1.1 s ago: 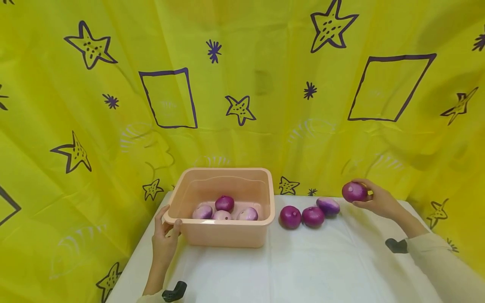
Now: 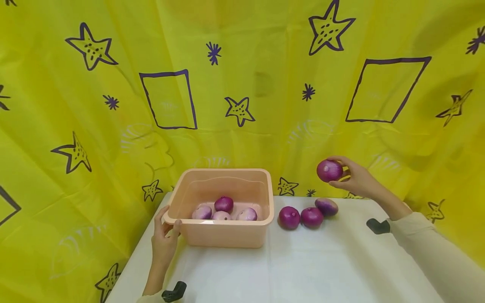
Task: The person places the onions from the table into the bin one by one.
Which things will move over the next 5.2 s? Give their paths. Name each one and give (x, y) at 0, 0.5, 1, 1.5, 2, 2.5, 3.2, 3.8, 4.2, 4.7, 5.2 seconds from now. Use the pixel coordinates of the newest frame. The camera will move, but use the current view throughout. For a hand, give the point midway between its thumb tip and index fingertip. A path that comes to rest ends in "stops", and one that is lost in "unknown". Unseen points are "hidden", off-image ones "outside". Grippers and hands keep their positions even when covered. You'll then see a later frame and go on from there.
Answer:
purple onion: (330, 170) (286, 164) (245, 166) (226, 172) (227, 176) (253, 203) stops
right hand: (332, 173) (289, 166) (248, 168) (227, 173) (228, 175) (228, 173) (265, 170) (305, 181) (320, 191) (328, 200) (327, 205)

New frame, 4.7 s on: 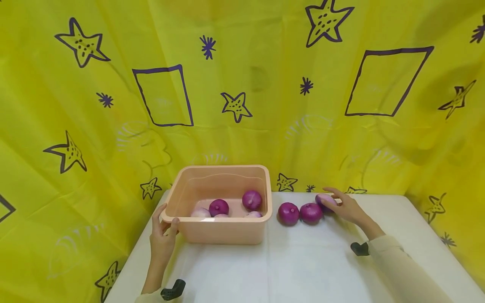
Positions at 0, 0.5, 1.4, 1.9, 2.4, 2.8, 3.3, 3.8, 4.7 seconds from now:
pale purple and white onion: (326, 202) (326, 203) (328, 186) (321, 168) (312, 161) (286, 158) (239, 164) (225, 171) (236, 209)
right hand: (327, 195) (326, 201) (327, 187) (321, 169) (312, 163) (285, 161) (239, 167) (223, 174) (228, 167)

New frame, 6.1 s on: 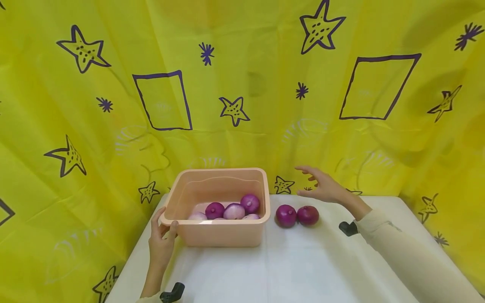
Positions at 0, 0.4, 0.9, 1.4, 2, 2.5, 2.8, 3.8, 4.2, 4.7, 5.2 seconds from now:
purple onion: (308, 215) (308, 215) (308, 215) (307, 215) (307, 215) (308, 215) (307, 215) (305, 169) (302, 166) (281, 161) (248, 162)
right hand: (301, 181) (305, 196) (308, 209) (308, 215) (307, 215) (308, 215) (307, 215) (307, 172) (303, 168) (281, 164) (248, 165)

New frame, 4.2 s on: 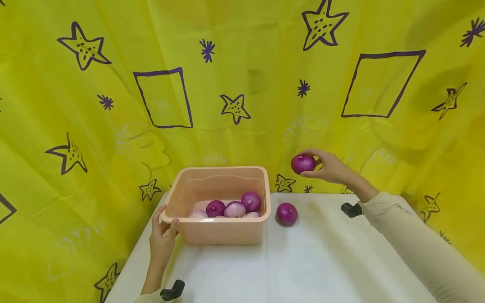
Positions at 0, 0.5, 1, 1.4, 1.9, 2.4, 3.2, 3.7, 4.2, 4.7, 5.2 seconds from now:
purple onion: (303, 164) (282, 159) (248, 160) (230, 166) (223, 172) (204, 206) stops
right hand: (304, 166) (282, 162) (249, 163) (230, 169) (222, 172) (227, 168) (267, 167) (284, 173) (288, 197) (289, 213) (290, 213)

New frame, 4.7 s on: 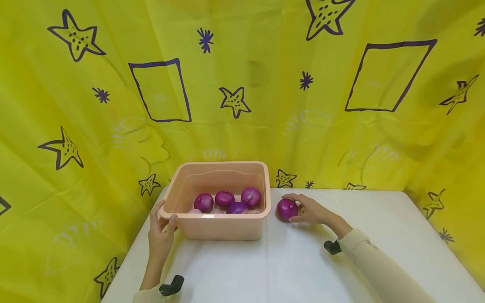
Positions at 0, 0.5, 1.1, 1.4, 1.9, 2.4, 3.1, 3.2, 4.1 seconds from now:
purple onion: (286, 210) (287, 210) (289, 204) (292, 186) (293, 166) (273, 162) (229, 168) (227, 169) (208, 189)
right hand: (290, 209) (291, 210) (292, 205) (294, 188) (296, 167) (275, 163) (232, 170) (230, 170) (228, 165)

